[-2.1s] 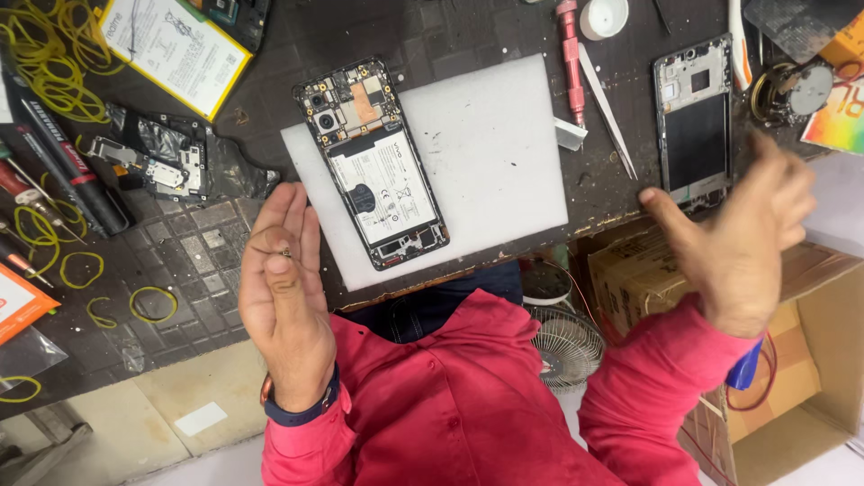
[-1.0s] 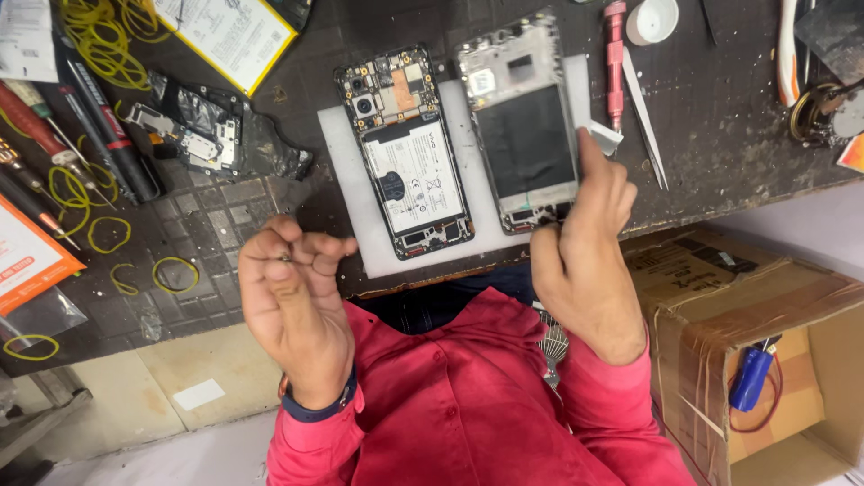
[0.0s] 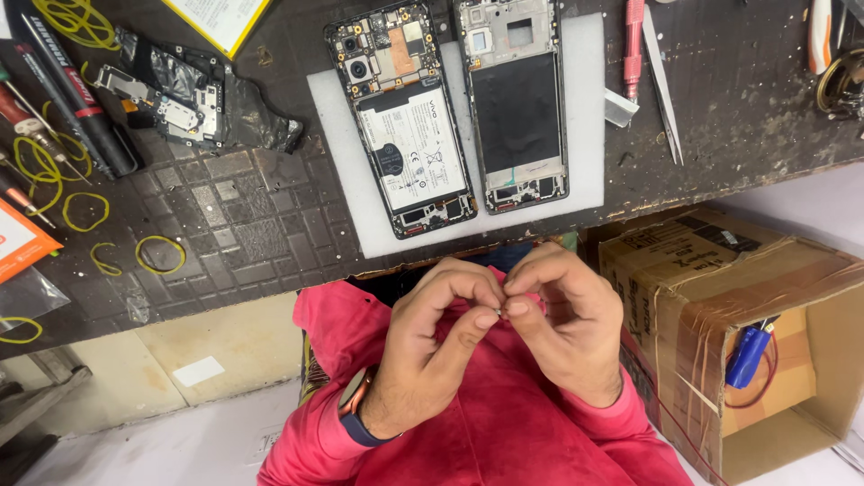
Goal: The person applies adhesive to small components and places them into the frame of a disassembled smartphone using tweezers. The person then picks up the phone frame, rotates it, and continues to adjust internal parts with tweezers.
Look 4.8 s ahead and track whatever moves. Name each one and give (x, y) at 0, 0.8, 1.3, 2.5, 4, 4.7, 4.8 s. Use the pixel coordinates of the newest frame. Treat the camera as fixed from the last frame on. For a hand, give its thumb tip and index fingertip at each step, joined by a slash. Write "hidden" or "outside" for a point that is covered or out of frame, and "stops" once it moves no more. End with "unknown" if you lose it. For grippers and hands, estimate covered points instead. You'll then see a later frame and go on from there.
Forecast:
blue and white glue tube: hidden hidden hidden hidden (581, 369) (670, 174) (662, 170)
tiny metal phone component: (501, 313) (496, 310) (459, 302) (288, 303) hidden hidden hidden
left hand: (493, 309)/(490, 303) (499, 319)/(492, 295) (461, 300)/(456, 288) (290, 309)/(286, 293) (443, 311)/(416, 323) (241, 129)/(225, 143) (242, 121)/(227, 138)
right hand: (507, 297)/(516, 285) (502, 305)/(512, 298) (490, 296)/(498, 291) outside (622, 363)/(580, 331) (686, 177)/(639, 168) (675, 174)/(635, 166)

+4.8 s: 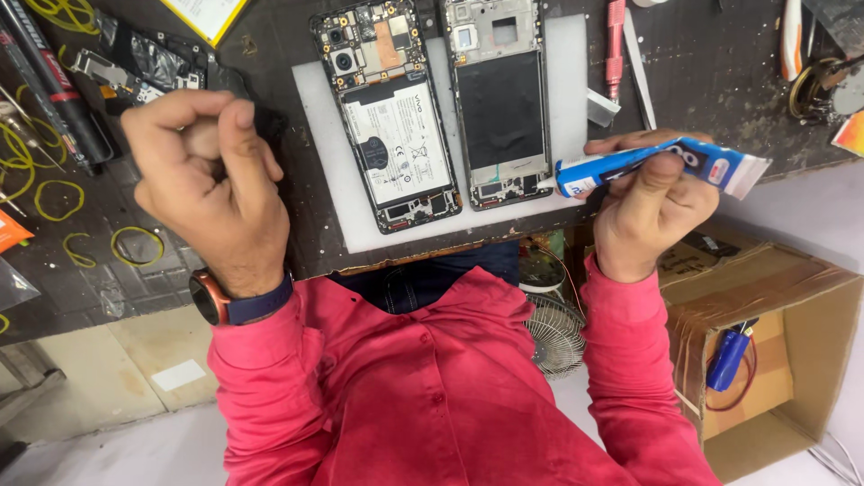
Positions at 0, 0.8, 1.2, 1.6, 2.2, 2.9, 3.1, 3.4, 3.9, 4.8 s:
blue and white glue tube: (655, 165) (618, 173) (609, 169) (609, 170) (608, 169) (432, 210) (324, 218) (174, 201) (171, 182) (172, 181)
small white glue cap: hidden hidden hidden hidden hidden (228, 199) (183, 207) (59, 216) (97, 200) (97, 200)
left hand: (238, 101)/(221, 118) (230, 102)/(212, 120) (229, 102)/(211, 120) (231, 107)/(212, 121) (232, 109)/(214, 123) (154, 142)/(167, 158) (93, 170)/(97, 183) outside/(11, 193) outside (430, 290)/(422, 294)
right hand: (667, 167)/(628, 162) (629, 165)/(621, 156) (622, 161)/(616, 151) (626, 162)/(622, 154) (626, 159)/(621, 150) (420, 225)/(419, 173) (305, 217)/(287, 166) (186, 247)/(134, 176) (204, 223)/(137, 167) (421, 298)/(449, 279)

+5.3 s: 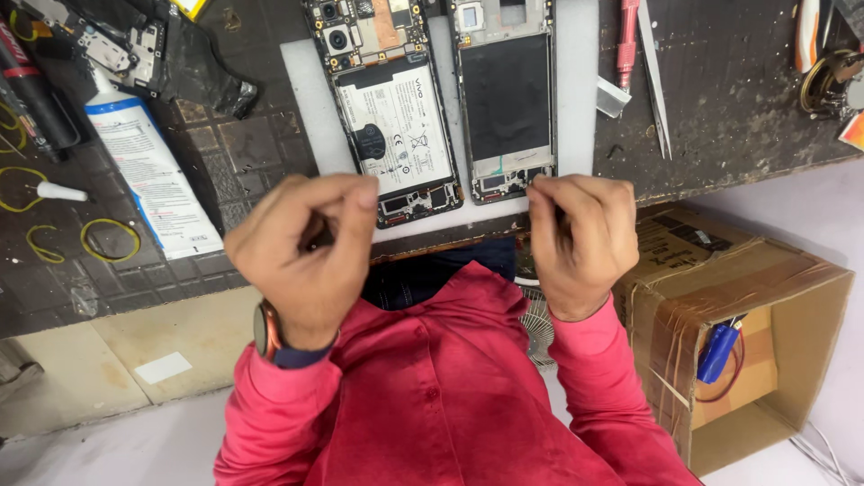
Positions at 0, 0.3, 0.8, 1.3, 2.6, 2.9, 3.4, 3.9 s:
metal tweezers: (655, 78) (655, 78) (655, 78) (655, 78) (757, 193) (644, 238) (609, 241) (613, 238)
left hand: (367, 181)/(357, 178) (344, 174)/(334, 180) (340, 171)/(331, 179) (342, 172)/(331, 183) (523, 185)/(532, 168) (523, 183)/(531, 168) stops
right hand: (534, 191)/(545, 184) (534, 185)/(538, 174) (533, 197)/(531, 183) (538, 204)/(522, 180) (711, 185)/(721, 182) (566, 207)/(589, 204) (541, 200)/(565, 201) (550, 198)/(576, 197)

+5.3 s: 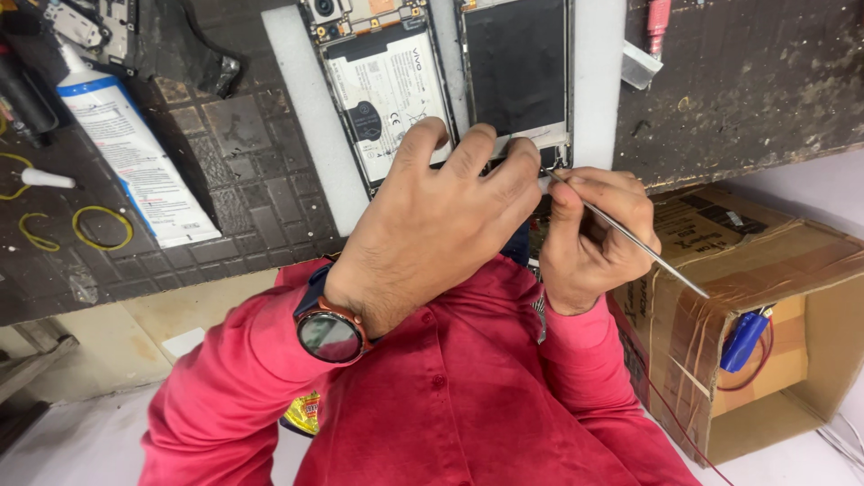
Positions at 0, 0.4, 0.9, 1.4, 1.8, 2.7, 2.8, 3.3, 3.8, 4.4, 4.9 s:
metal tweezers: (629, 235) (633, 235) (627, 238) (631, 240) (649, 235) (630, 228) (632, 228) (672, 219) (662, 223) (629, 230) (654, 227)
left hand: (511, 195)/(507, 174) (504, 194)/(521, 153) (505, 194)/(524, 154) (501, 192)/(524, 156) (500, 193)/(529, 154) (500, 182)/(524, 156) (499, 179)/(523, 153) (501, 178)/(528, 151) (502, 174)/(531, 148) (503, 180)/(523, 157) (501, 178)/(526, 158)
right hand: (557, 180)/(580, 183) (567, 180)/(590, 184) (557, 178)/(580, 185) (562, 181)/(586, 183) (586, 191)/(613, 187) (566, 176)/(586, 175) (565, 177)/(584, 176) (607, 191)/(622, 189) (591, 187)/(610, 187) (558, 175)/(575, 180) (580, 185)/(597, 181)

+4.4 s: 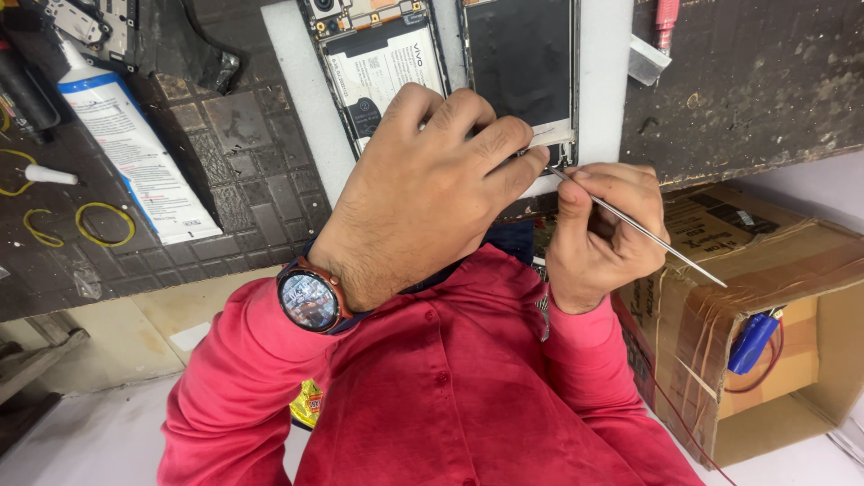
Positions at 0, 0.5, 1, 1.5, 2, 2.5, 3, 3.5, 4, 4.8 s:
metal tweezers: (639, 227) (665, 223) (673, 220) (676, 218) (677, 216) (681, 211) (648, 216) (638, 215) (638, 210) (668, 42)
left hand: (508, 174)/(529, 150) (507, 172)/(532, 151) (525, 159)/(530, 144) (525, 157)/(525, 145) (530, 155)/(521, 151) (521, 168)/(515, 164) (512, 170)/(519, 147) (517, 172)/(527, 143) (513, 169)/(528, 141) (136, 257)/(119, 252)
right hand: (566, 169)/(583, 174) (588, 180)/(605, 176) (599, 185)/(621, 181) (609, 186)/(631, 180) (613, 182)/(631, 178) (620, 179)/(634, 177) (570, 177)/(594, 175) (556, 177)/(587, 171) (565, 176)/(591, 173) (214, 215)/(132, 163)

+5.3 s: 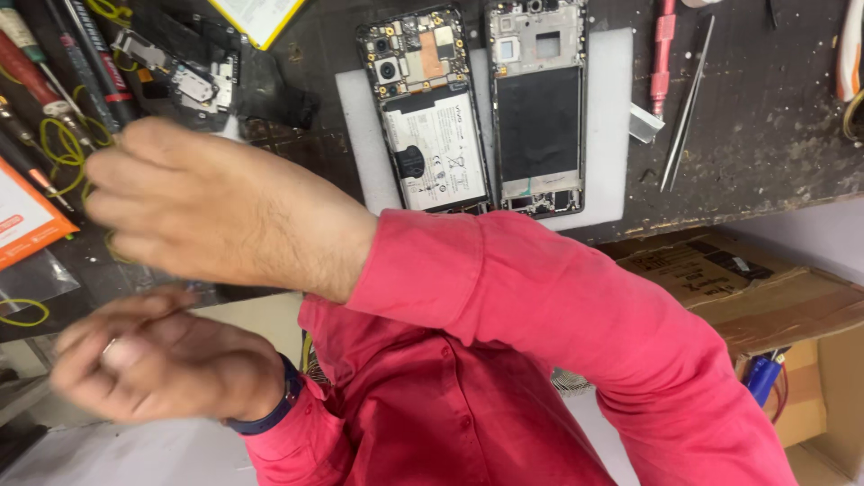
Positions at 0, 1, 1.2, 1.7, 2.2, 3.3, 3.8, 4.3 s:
blue and white glue tube: (229, 130) (670, 223) (660, 219) (657, 218) (659, 220) (647, 218) (650, 215) (730, 214)
tiny metal phone component: (111, 344) (206, 258) (214, 254) (215, 251) (216, 253) (214, 252) (212, 253) (231, 246)
left hand: (117, 337)/(117, 327) (219, 247)/(193, 247) (228, 244)/(202, 244) (232, 240)/(202, 243) (230, 240)/(202, 243) (230, 241)/(202, 244) (229, 241)/(198, 244) (249, 240)/(218, 235)
right hand: (154, 229)/(146, 208) (662, 219)/(667, 202) (653, 212)/(658, 198) (649, 210)/(656, 196) (650, 212)/(661, 198) (641, 215)/(654, 201) (646, 214)/(660, 199) (774, 205)/(749, 185)

